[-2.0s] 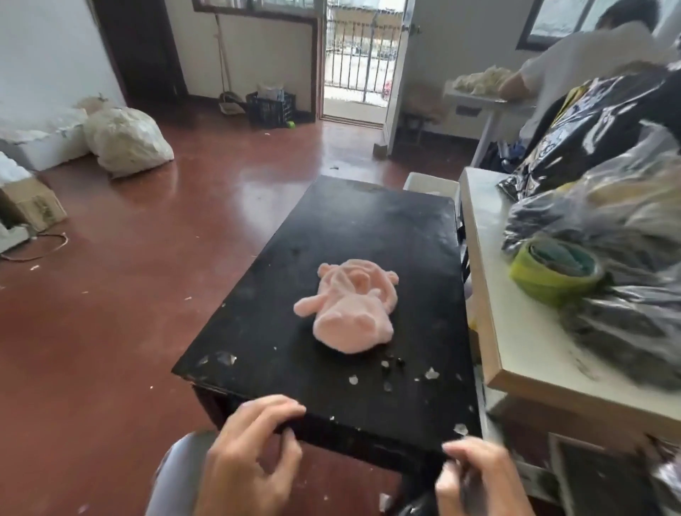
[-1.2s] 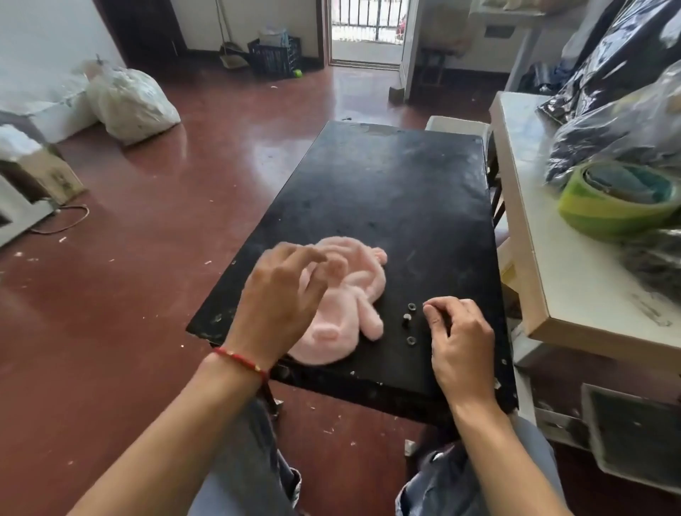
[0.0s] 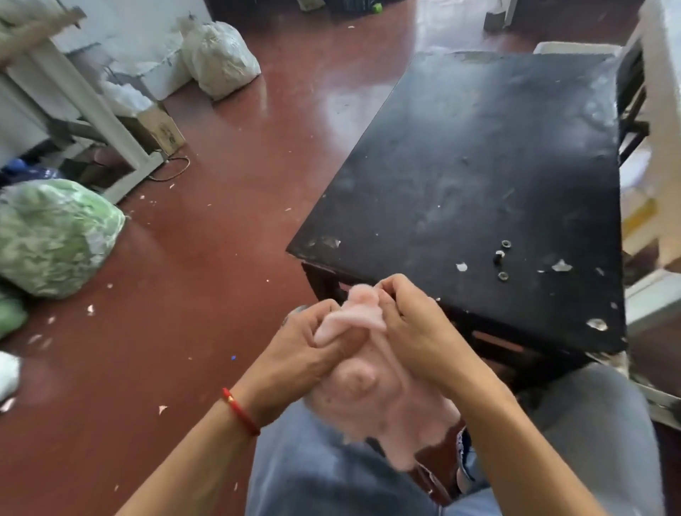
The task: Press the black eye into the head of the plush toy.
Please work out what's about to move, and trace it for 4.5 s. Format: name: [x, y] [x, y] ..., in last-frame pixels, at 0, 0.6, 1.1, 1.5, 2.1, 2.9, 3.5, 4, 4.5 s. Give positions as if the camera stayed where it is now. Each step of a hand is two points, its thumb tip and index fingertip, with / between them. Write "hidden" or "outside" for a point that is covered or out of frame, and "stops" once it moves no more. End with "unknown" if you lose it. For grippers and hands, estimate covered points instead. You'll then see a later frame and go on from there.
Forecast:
pink plush toy: [375, 381] [383, 425] [400, 424] [399, 425] [397, 424] [399, 427] [408, 440] [412, 430] [406, 376]
black plastic safety eye: hidden hidden [442, 321] [442, 395] [432, 425] [423, 424] hidden hidden hidden
left hand: [367, 325]/[352, 339] [372, 397]/[388, 373] [385, 374]/[406, 362] [391, 390]/[401, 371] [391, 388]/[405, 379] [406, 399]/[402, 383] [424, 449]/[421, 398] [403, 407]/[383, 392] [379, 355]/[390, 356]
right hand: [376, 289]/[373, 302] [394, 332]/[385, 342] [447, 306]/[438, 311] [454, 399]/[440, 385] [439, 427]/[430, 414] [424, 426]/[424, 415] [422, 445]/[419, 374] [411, 425]/[456, 438] [508, 275]/[514, 268]

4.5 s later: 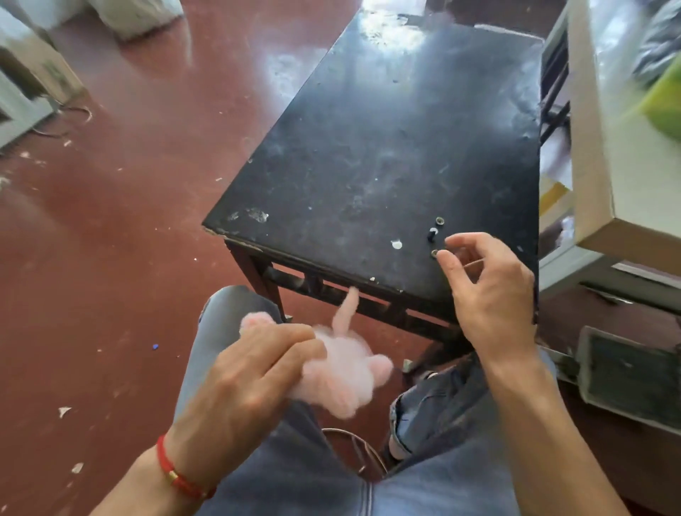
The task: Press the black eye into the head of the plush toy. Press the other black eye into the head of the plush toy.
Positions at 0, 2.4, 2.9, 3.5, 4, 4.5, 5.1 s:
pink plush toy: [332, 367] hidden hidden [332, 433] [335, 426] [318, 415] [319, 410]
small round washer: [435, 253] [330, 362] [336, 371] [333, 374] [336, 374] hidden hidden
right hand: [440, 253]/[446, 245] [333, 387]/[339, 358] [351, 387]/[339, 362] [340, 382]/[331, 363] [343, 382]/[330, 367] [335, 385]/[323, 351] [331, 383]/[332, 359]

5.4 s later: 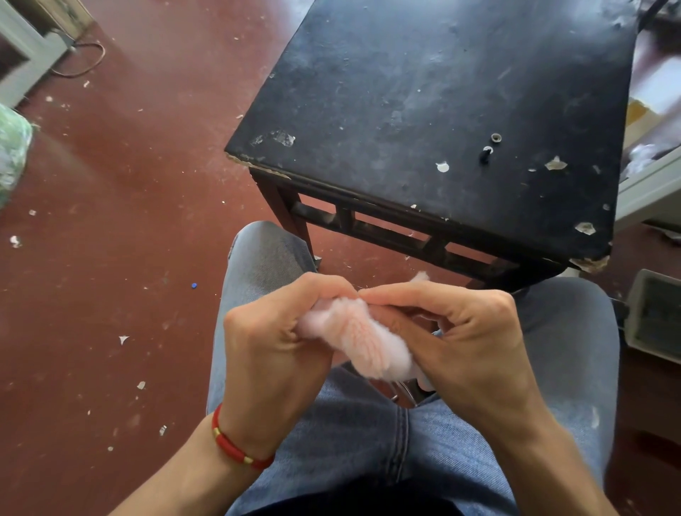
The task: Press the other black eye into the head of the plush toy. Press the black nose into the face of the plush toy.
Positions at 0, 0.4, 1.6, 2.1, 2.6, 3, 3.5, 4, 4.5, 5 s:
pink plush toy: [360, 338] [363, 308] [343, 308] [343, 318] [335, 314] [332, 326] [327, 325] [335, 331] [334, 337] [329, 332]
black plastic safety eye: [485, 155] [485, 155] hidden [431, 304] [391, 311] [386, 313] [387, 313] [386, 318] [376, 325] hidden
left hand: [337, 310]/[352, 297] [366, 301]/[361, 315] [342, 271]/[357, 271] [344, 307]/[342, 268] [366, 320]/[355, 279] [344, 305]/[350, 288] [334, 297]/[343, 284] [337, 302]/[348, 285] [354, 318]/[350, 291] [362, 333]/[357, 290]
right hand: [371, 313]/[369, 285] [376, 316]/[376, 269] [435, 233]/[441, 232] [424, 321]/[417, 298] [398, 324]/[396, 308] [389, 321]/[388, 309] [385, 326]/[388, 306] [385, 332]/[386, 308] [382, 329]/[380, 310] [379, 328]/[368, 307]

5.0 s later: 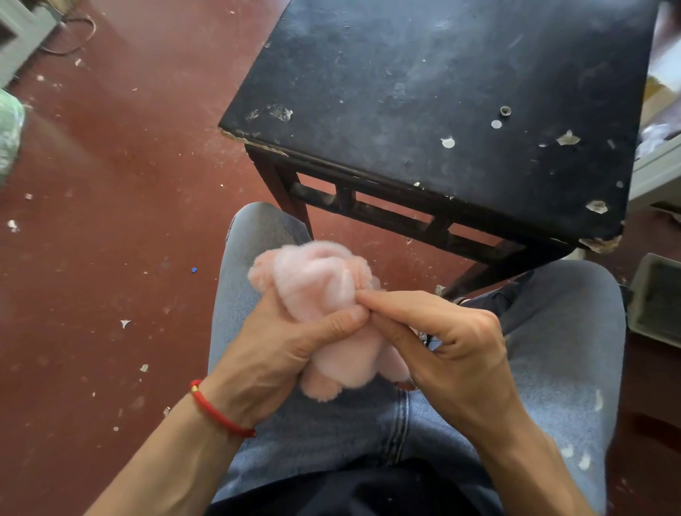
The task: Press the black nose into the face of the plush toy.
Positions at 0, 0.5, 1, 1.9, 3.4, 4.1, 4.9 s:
pink plush toy: [328, 314] [366, 328] [377, 335] [360, 343] [388, 339] [379, 363] [398, 315]
left hand: [361, 314]/[357, 272] [361, 361]/[367, 351] [342, 315]/[360, 302] [341, 313]/[341, 304] [376, 301]/[377, 294] [365, 327]/[366, 312] [361, 337]/[372, 314]
right hand: [379, 310]/[368, 288] [363, 262]/[341, 251] [398, 307]/[382, 302] [383, 324]/[369, 307] [400, 295]/[396, 278] [390, 321]/[382, 301] [433, 220]/[423, 226]

